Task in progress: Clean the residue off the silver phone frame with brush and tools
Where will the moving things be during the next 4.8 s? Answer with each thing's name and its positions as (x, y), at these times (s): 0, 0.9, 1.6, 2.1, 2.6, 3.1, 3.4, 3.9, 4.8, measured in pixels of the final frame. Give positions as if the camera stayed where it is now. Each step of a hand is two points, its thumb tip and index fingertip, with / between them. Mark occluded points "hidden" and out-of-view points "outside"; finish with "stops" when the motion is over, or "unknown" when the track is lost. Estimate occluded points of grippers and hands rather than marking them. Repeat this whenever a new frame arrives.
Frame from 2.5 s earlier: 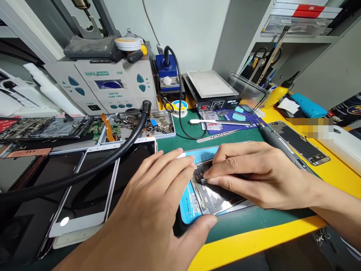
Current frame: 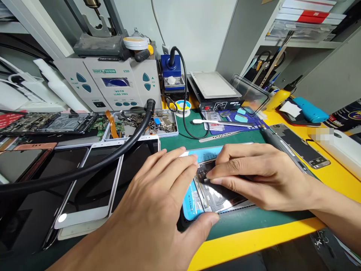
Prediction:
silver phone frame: (230, 186) (231, 185) (231, 185) (231, 185) (231, 185) (230, 185) (231, 185) (245, 182) (243, 182)
small metal scraper blade: (207, 181) (208, 179) (207, 178) (206, 178) (206, 177) (206, 178) (206, 178) (240, 149) (228, 179)
left hand: (208, 205)/(203, 167) (204, 206)/(201, 168) (207, 206)/(202, 167) (207, 207)/(202, 167) (205, 206)/(202, 166) (206, 206)/(203, 168) (205, 205)/(203, 165) (203, 204)/(209, 164) (201, 205)/(210, 167)
right hand: (221, 182)/(210, 183) (218, 179)/(207, 180) (216, 180)/(204, 180) (216, 181)/(206, 183) (214, 181)/(205, 182) (214, 181)/(205, 185) (214, 179)/(205, 182) (244, 149)/(247, 150) (238, 185)/(233, 183)

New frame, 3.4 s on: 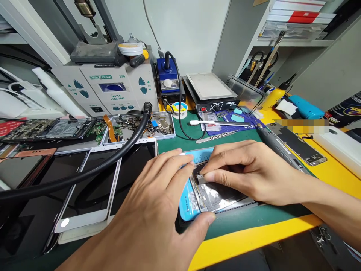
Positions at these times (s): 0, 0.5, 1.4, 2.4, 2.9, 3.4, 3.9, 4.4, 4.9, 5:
silver phone frame: (227, 185) (239, 181) (238, 182) (232, 185) (232, 186) (232, 185) (232, 185) (240, 181) (220, 174) (220, 172)
small metal scraper blade: (201, 178) (234, 149) (222, 179) (205, 176) (205, 177) (206, 177) (206, 177) (223, 141) (238, 124) (236, 124)
left hand: (202, 205)/(199, 166) (200, 204)/(204, 165) (198, 205)/(205, 167) (205, 207)/(202, 175) (206, 207)/(203, 178) (203, 206)/(202, 176) (204, 206)/(203, 173) (200, 205)/(202, 171) (185, 201)/(190, 167) (184, 197)/(186, 163)
right hand: (209, 180)/(201, 183) (237, 150)/(238, 150) (232, 184)/(226, 183) (209, 174)/(207, 181) (211, 176)/(205, 183) (211, 175)/(209, 185) (212, 175)/(209, 185) (224, 137)/(224, 146) (234, 120)/(237, 127) (232, 120)/(234, 125)

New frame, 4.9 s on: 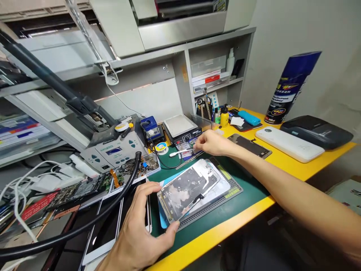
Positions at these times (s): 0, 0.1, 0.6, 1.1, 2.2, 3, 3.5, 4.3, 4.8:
silver phone frame: (186, 189) (185, 187) (177, 183) (190, 167) (162, 157) (163, 161) (162, 158) (163, 170) (165, 171)
left hand: (166, 216)/(160, 189) (164, 213)/(157, 187) (165, 211)/(152, 189) (183, 221)/(165, 179) (175, 181)/(173, 187) (172, 180)/(174, 190) (173, 183)/(173, 192) (160, 175)/(167, 188) (159, 178)/(167, 189)
right hand: (191, 147)/(198, 150) (192, 147)/(197, 149) (190, 135)/(195, 145) (193, 142)/(195, 146) (174, 191)/(182, 189) (176, 184)/(180, 190) (174, 185)/(182, 190) (183, 186)/(185, 189) (182, 183)/(189, 191)

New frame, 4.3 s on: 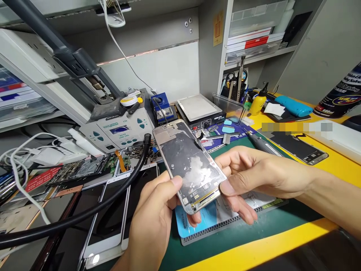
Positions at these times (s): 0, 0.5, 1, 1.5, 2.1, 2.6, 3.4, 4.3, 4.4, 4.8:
silver phone frame: (188, 164) (190, 166) (190, 162) (179, 148) (178, 149) (180, 151) (182, 154) (180, 150) stops
left hand: (183, 172)/(193, 191) (180, 174)/(193, 193) (181, 172)/(195, 189) (188, 174)/(192, 203) (185, 180)/(194, 213) (185, 178)/(195, 205) (187, 173)/(196, 201) stops
right hand: (223, 194)/(225, 199) (223, 191)/(230, 203) (220, 199)/(216, 205) (210, 198)/(210, 197) (206, 197)/(198, 199) (206, 197)/(204, 199) (209, 188)/(210, 194) (211, 189)/(215, 194) (209, 188)/(215, 196) (208, 193)/(207, 197)

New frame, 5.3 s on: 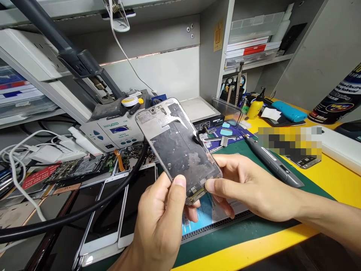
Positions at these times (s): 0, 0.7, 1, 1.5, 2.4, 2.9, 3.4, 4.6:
silver phone frame: (178, 149) (179, 144) (179, 149) (175, 150) (178, 149) (180, 159) (181, 160) (188, 157)
left hand: (184, 173)/(193, 196) (197, 184)/(193, 194) (200, 187)/(193, 195) (205, 195)/(194, 201) (198, 184)/(189, 199) (196, 185)/(193, 199) (197, 189)/(191, 206) (153, 155)/(161, 152)
right hand: (201, 192)/(207, 196) (198, 203)/(205, 195) (198, 206)/(205, 197) (199, 203)/(208, 194) (198, 204)/(208, 196) (201, 196)/(214, 201) (205, 200)/(209, 203) (218, 184)/(228, 181)

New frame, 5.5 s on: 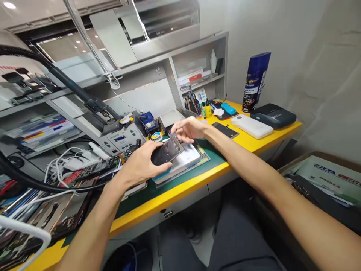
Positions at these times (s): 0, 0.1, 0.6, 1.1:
silver phone frame: (168, 152) (168, 157) (170, 156) (177, 158)
left hand: (172, 165)/(166, 147) (173, 166)/(166, 149) (172, 161)/(168, 149) (178, 165)/(177, 154)
right hand: (171, 128)/(172, 134) (175, 122)/(174, 125) (184, 116)/(186, 117) (208, 141)/(212, 138)

